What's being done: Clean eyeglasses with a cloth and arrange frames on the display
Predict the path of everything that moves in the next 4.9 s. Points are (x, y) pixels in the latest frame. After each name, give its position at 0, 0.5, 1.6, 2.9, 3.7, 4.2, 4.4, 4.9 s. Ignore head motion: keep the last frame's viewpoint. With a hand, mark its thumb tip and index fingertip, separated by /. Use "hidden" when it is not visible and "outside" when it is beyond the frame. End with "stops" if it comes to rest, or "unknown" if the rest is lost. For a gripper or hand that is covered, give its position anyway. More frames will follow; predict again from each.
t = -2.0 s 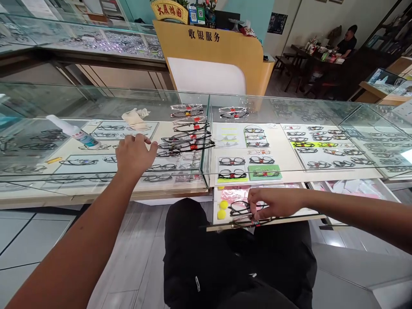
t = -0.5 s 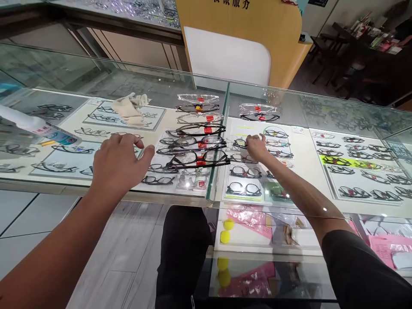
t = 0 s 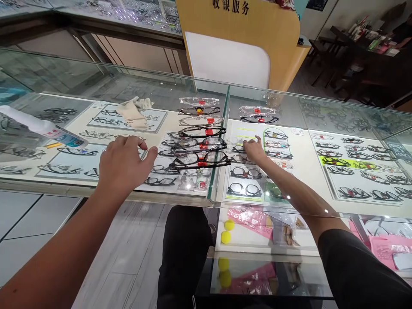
bunch of clear and dark eyeglasses with red tags: (258, 115) (258, 115) (262, 114) (253, 136) (246, 136) stops
right hand: (248, 153)/(243, 145) (246, 215)/(235, 215) (263, 118)/(262, 119) (254, 139)/(253, 140) (249, 133)/(248, 129) (252, 131)/(246, 129) stops

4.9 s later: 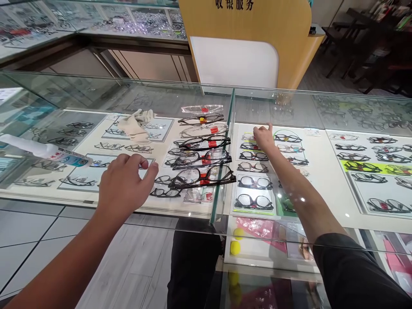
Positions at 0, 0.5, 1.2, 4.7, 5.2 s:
gray-brown eyeglasses with red tag: (203, 160) (203, 160) (203, 160) (333, 180) (339, 180)
right hand: (260, 137)/(254, 135) (256, 137)/(250, 134) (239, 234)/(238, 235) (340, 182)/(332, 180) (343, 182)/(336, 179)

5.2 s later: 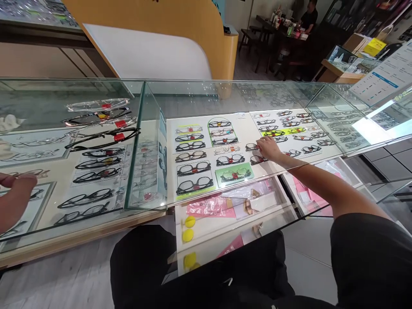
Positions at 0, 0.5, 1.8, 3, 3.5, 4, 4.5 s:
bunch of black and pale pink eyeglasses: (103, 135) (103, 135) (106, 144) (232, 194) (242, 136) (252, 133) (251, 134)
right hand: (261, 148)/(258, 148) (251, 231)/(263, 231) (118, 144)/(122, 144) (239, 193)/(237, 193) (249, 141)/(243, 139) (255, 136)/(252, 135) (254, 135)/(252, 134)

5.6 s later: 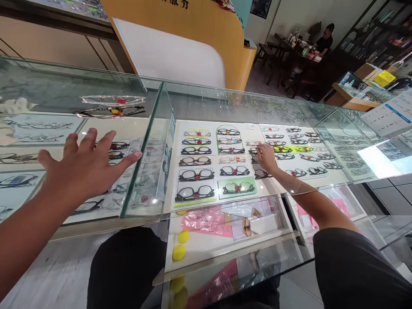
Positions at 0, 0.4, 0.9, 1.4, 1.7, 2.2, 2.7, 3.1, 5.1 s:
dark green eyeglasses with red tag: (238, 188) (238, 188) (238, 188) (238, 188) (238, 188) (238, 188) (238, 188) (238, 188) (228, 229)
right hand: (260, 151)/(255, 149) (268, 171)/(266, 169) (271, 178)/(269, 177) (264, 159)/(262, 160) (265, 164)/(263, 164) (262, 148)/(259, 148) (264, 151)/(262, 151) (260, 147)/(257, 145) (233, 233)/(232, 233)

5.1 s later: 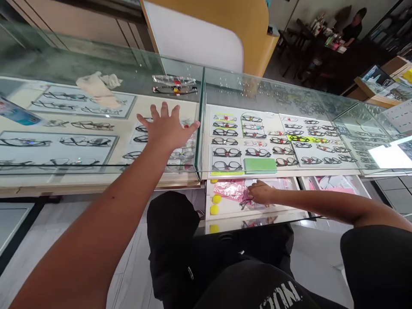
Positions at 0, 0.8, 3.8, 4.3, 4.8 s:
bunch of clear and yellow-tagged black eyeglasses: (174, 85) (174, 85) (173, 87) (176, 91) (221, 112)
dark green eyeglasses with red tag: (249, 197) (257, 168) stops
left hand: (198, 120)/(177, 107) (198, 121)/(178, 107) (166, 122)/(152, 111) (166, 122)/(153, 112) (169, 121)/(154, 111)
right hand: (254, 200)/(253, 201) (261, 171)/(259, 171) (178, 83)/(181, 85) (171, 90)/(176, 87) unknown

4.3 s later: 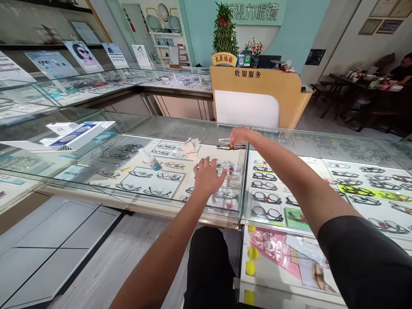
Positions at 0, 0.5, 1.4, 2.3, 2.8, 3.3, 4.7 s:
bunch of clear and yellow-tagged black eyeglasses: (231, 144) (267, 160) (333, 189) (319, 166) (319, 165) (315, 165) (364, 185)
left hand: (224, 169)/(216, 160) (227, 168)/(217, 160) (280, 162)/(259, 154) (279, 160)/(258, 152) (278, 160)/(258, 152) (277, 160)/(258, 152) (260, 183)/(257, 173)

